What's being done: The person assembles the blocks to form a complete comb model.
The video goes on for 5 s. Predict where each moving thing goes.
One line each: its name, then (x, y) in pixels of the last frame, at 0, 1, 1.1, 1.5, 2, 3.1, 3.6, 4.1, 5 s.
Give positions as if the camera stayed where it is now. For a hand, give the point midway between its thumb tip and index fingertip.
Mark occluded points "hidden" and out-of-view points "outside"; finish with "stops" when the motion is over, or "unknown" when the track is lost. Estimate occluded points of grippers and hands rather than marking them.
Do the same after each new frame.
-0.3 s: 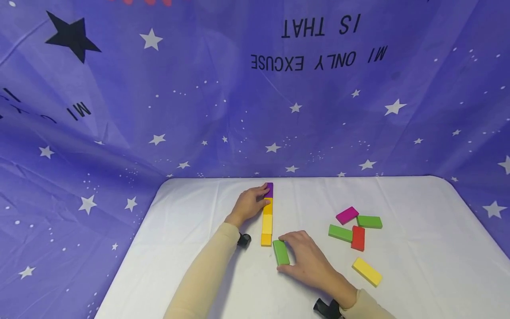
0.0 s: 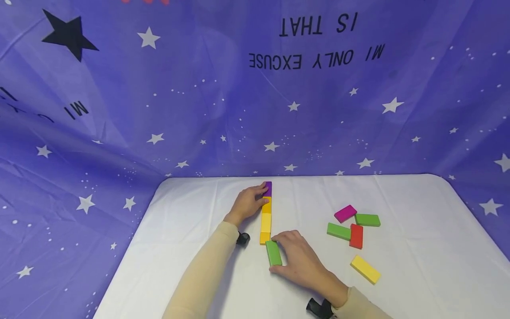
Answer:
right hand: (270, 257) (260, 262) (260, 262) (260, 260) (262, 259) (275, 248) (307, 233) (339, 229) (354, 233)

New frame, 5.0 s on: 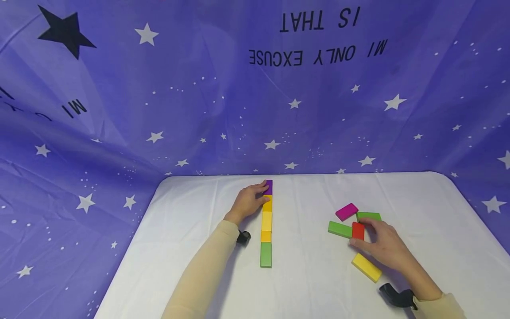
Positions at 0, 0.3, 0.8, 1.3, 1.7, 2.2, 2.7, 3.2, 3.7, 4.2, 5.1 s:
red block: (358, 233) (358, 233) (358, 233) (359, 230) (346, 229) (323, 236) (301, 247) (281, 263) (272, 273) (265, 282) (265, 283)
right hand: (355, 231) (355, 234) (355, 234) (354, 231) (344, 229) (321, 238) (296, 250) (277, 266) (267, 278) (259, 288) (259, 290)

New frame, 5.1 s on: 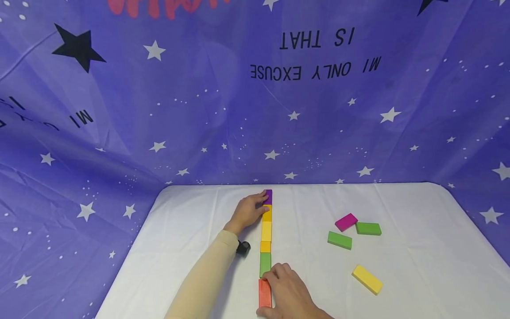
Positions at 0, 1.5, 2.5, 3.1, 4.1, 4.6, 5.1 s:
right hand: (258, 300) (260, 297) (261, 295) (276, 274) (343, 216) (346, 217) (345, 221)

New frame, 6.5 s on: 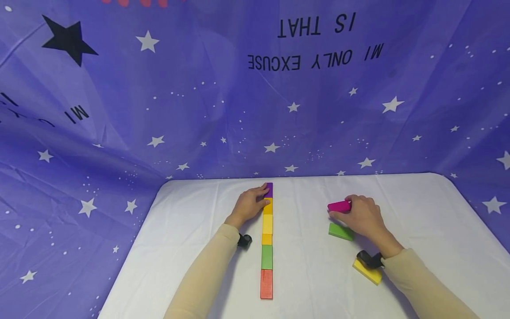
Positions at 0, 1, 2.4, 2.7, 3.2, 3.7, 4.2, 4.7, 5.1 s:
magenta block: (339, 207) (313, 202) (289, 186) (285, 185) stops
right hand: (339, 208) (313, 202) (289, 189) (285, 189) (282, 185) (285, 184) (283, 185) (286, 183) (295, 184)

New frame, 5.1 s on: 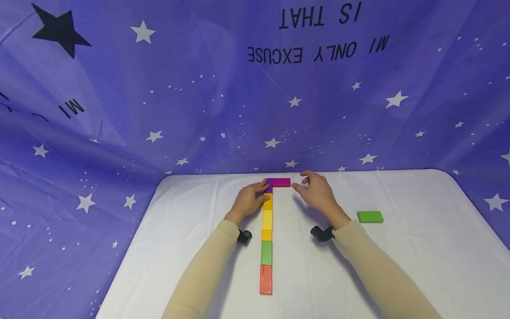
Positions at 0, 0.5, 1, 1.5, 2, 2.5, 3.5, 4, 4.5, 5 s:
green block: (343, 228) (343, 228) (343, 228) (340, 227) (334, 226) (333, 225) (329, 224) (324, 213) (315, 207) (304, 202)
right hand: (296, 180) (317, 192) (331, 216) (341, 230) (336, 227) (335, 227) (331, 226) (325, 214) (314, 208) (304, 203)

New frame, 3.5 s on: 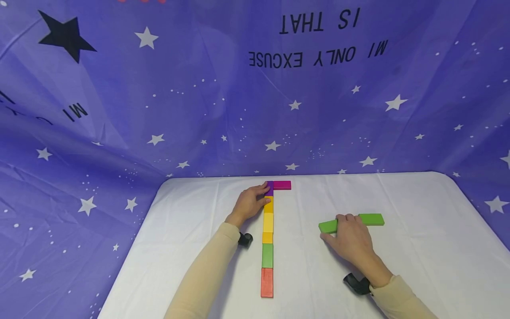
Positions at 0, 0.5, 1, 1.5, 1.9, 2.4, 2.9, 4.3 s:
green block: (330, 226) (324, 215) (315, 209) (304, 204) (297, 201) (291, 200) (286, 199) (283, 197)
right hand: (331, 228) (326, 216) (315, 210) (304, 206) (296, 202) (290, 201) (285, 201) (286, 197)

